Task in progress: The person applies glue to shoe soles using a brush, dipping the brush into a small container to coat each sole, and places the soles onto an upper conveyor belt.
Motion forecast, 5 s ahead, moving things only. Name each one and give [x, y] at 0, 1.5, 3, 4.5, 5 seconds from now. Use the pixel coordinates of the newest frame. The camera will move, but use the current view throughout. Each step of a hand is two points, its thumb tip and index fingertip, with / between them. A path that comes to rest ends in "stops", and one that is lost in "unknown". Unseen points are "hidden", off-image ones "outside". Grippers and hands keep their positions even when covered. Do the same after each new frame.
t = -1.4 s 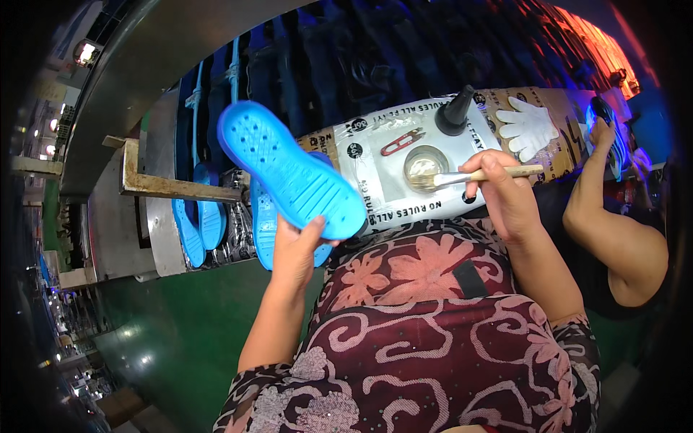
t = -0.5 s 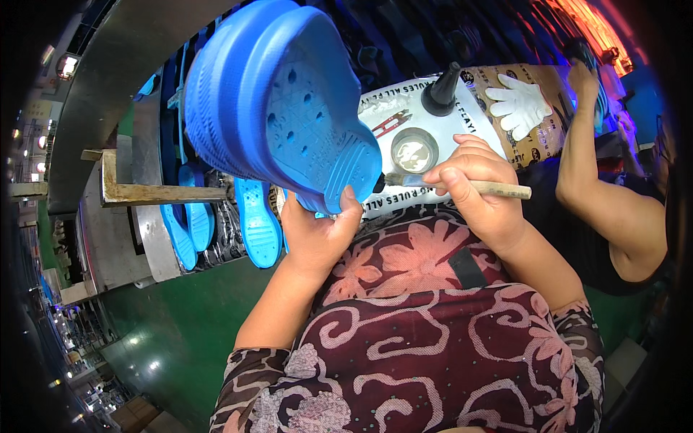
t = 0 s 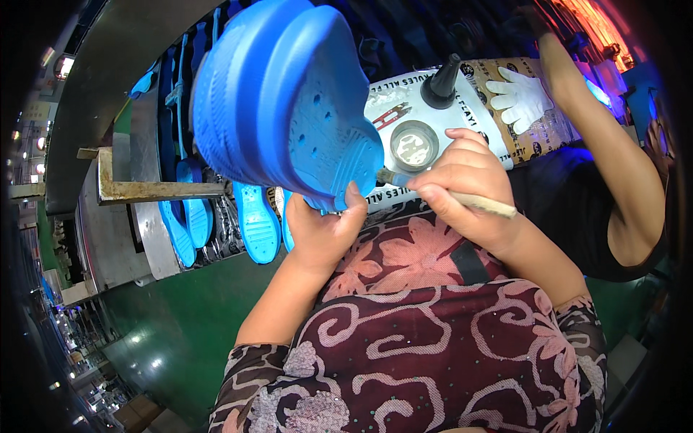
wooden-handled glue brush: [446, 194] [452, 189] [528, 172] [485, 162] [487, 161]
blue shoe sole: [288, 222] [288, 222] hidden [283, 196] [282, 197]
left hand: [351, 189]/[331, 163] [362, 180]/[331, 148] unknown
right hand: [424, 193]/[426, 189] [427, 183]/[434, 180] [522, 170]/[516, 162] [482, 154]/[468, 155] unknown

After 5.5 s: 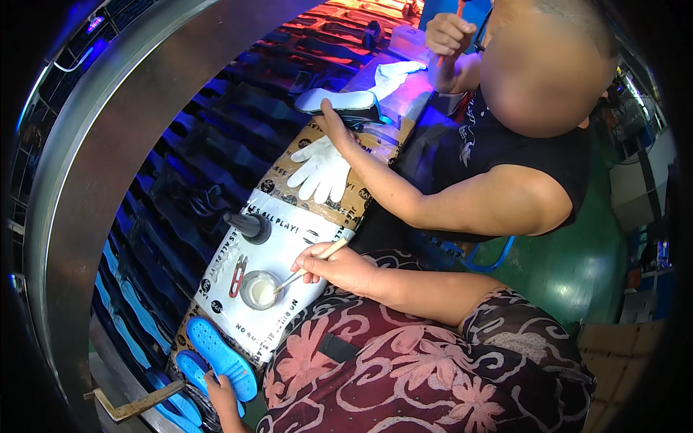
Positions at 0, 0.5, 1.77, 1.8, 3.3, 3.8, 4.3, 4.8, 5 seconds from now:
wooden-handled glue brush: [311, 264] [310, 266] [311, 269] [310, 269] [288, 308] [286, 314] [283, 324] [283, 328] [283, 323]
blue shoe sole: [222, 357] [223, 357] [224, 351] [223, 352] [177, 310] [168, 313] [170, 315] [170, 330] [169, 332]
left hand: [220, 376]/[214, 373] [225, 372]/[227, 367] [231, 368]/[230, 366] [231, 368]/[230, 366] [235, 332]/[212, 320] [231, 336]/[206, 325] [231, 337]/[207, 326] [234, 337]/[206, 327] [234, 337]/[202, 328]
right hand: [299, 261]/[294, 270] [300, 263]/[294, 271] [301, 264]/[296, 273] [301, 265]/[295, 274] [282, 310]/[278, 309] [277, 318]/[277, 315] [276, 329]/[272, 325] stops

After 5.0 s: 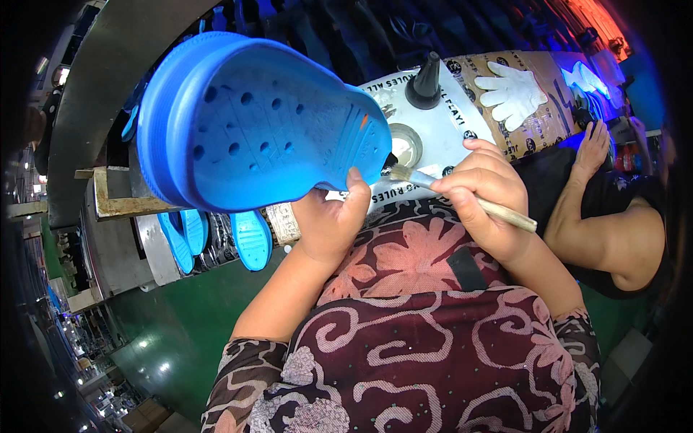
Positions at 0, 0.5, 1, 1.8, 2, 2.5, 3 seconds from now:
wooden-handled glue brush: [461, 197] [454, 197] [472, 183] [470, 197] [513, 178] [546, 178] [537, 163]
blue shoe sole: [271, 124] [283, 98] [294, 100] [264, 159] [217, 142] hidden hidden
left hand: [358, 177]/[325, 143] [359, 173]/[336, 141] [361, 177]/[341, 145] [360, 180]/[337, 131] [328, 166]/[297, 129] unknown
right hand: [446, 197]/[444, 192] [445, 191]/[443, 187] [453, 183]/[453, 178] [463, 190]/[457, 194] [511, 157]/[490, 168] [551, 161]/[530, 166] [545, 154]/[530, 156]

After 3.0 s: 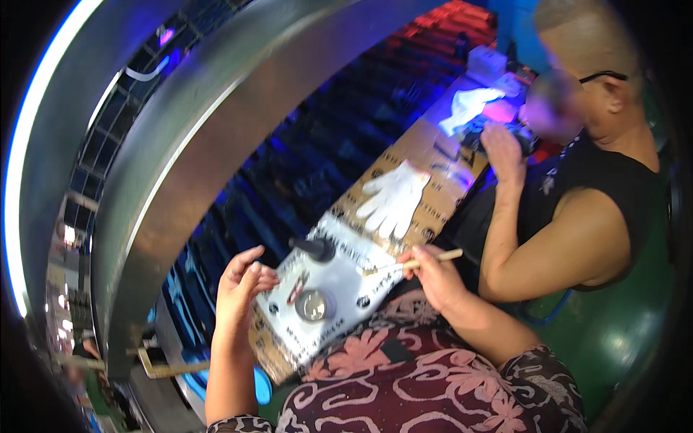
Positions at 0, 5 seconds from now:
wooden-handled glue brush: [412, 263] [362, 262]
right hand: [416, 250]/[403, 262] [386, 247]/[369, 257]

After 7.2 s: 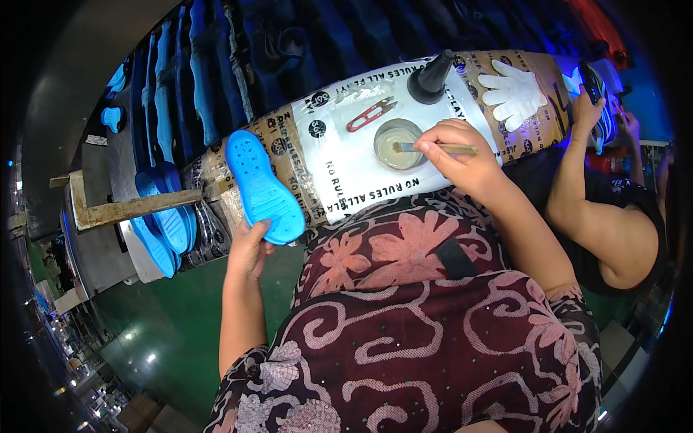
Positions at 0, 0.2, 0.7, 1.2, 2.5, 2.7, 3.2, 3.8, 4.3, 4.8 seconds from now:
wooden-handled glue brush: [435, 148] [437, 148] [447, 142] [479, 169] [457, 187] [459, 190] [454, 194] [458, 189] [516, 165] [541, 176]
blue shoe sole: [263, 187] [263, 186] [258, 172] [274, 101] [291, 105] [287, 114] [291, 119] [293, 100] [219, 98] hidden
left hand: [269, 221]/[267, 210] [270, 214]/[276, 208] [271, 204]/[276, 197] [334, 164]/[321, 145] [351, 178]/[335, 148] [353, 176]/[336, 143] [352, 171]/[353, 153] [353, 178]/[337, 159] [322, 173]/[276, 123] unknown
right hand: [424, 149]/[426, 148] [428, 148]/[430, 147] [444, 134]/[437, 143] [499, 154]/[468, 162] [451, 185]/[446, 182] [450, 188]/[446, 185] [448, 190]/[442, 191] [450, 182]/[448, 184] [508, 152]/[501, 157] [542, 165]/[531, 169]

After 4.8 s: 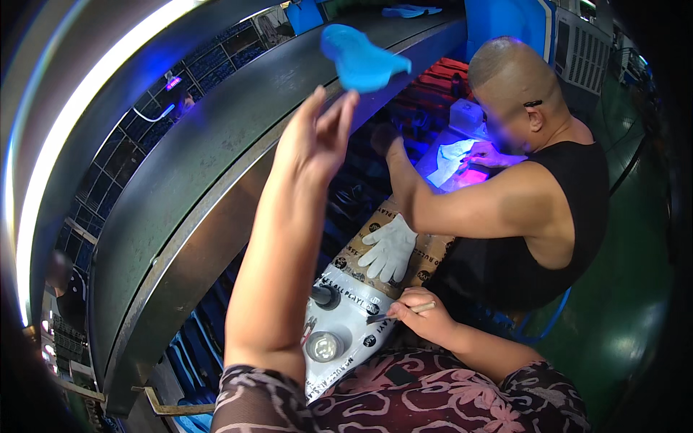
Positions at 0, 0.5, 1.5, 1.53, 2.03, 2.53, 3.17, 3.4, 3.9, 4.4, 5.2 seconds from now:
wooden-handled glue brush: [403, 312] [396, 309] [352, 322] [350, 323] [350, 328] [341, 332] [337, 339] [357, 332] [352, 335] [346, 341] [315, 375]
stack of blue shoe soles: [212, 415] [212, 415] outside outside [274, 398] [279, 390] stops
stack of blue shoe soles: [201, 432] [201, 432] [201, 432] [201, 432] [201, 432] [203, 430] [248, 429] [233, 418] [226, 416] stops
blue shoe sole: hidden hidden hidden hidden hidden hidden hidden hidden [270, 396] [236, 384] [232, 354]
left hand: [319, 90]/[330, 94] [270, 363]/[271, 355] outside outside [294, 420]/[292, 413] outside outside outside/[257, 428] [287, 423]/[274, 421] [276, 399]/[264, 387] [284, 381]/[267, 369]
right hand: [394, 307]/[394, 313] [394, 299]/[391, 310] [347, 308]/[352, 317] [345, 308]/[350, 318] [343, 313]/[349, 322] [335, 318]/[340, 328] [335, 328]/[339, 338] [354, 317]/[354, 329] [349, 325]/[346, 332] [348, 328]/[343, 338] [310, 374]/[313, 376]

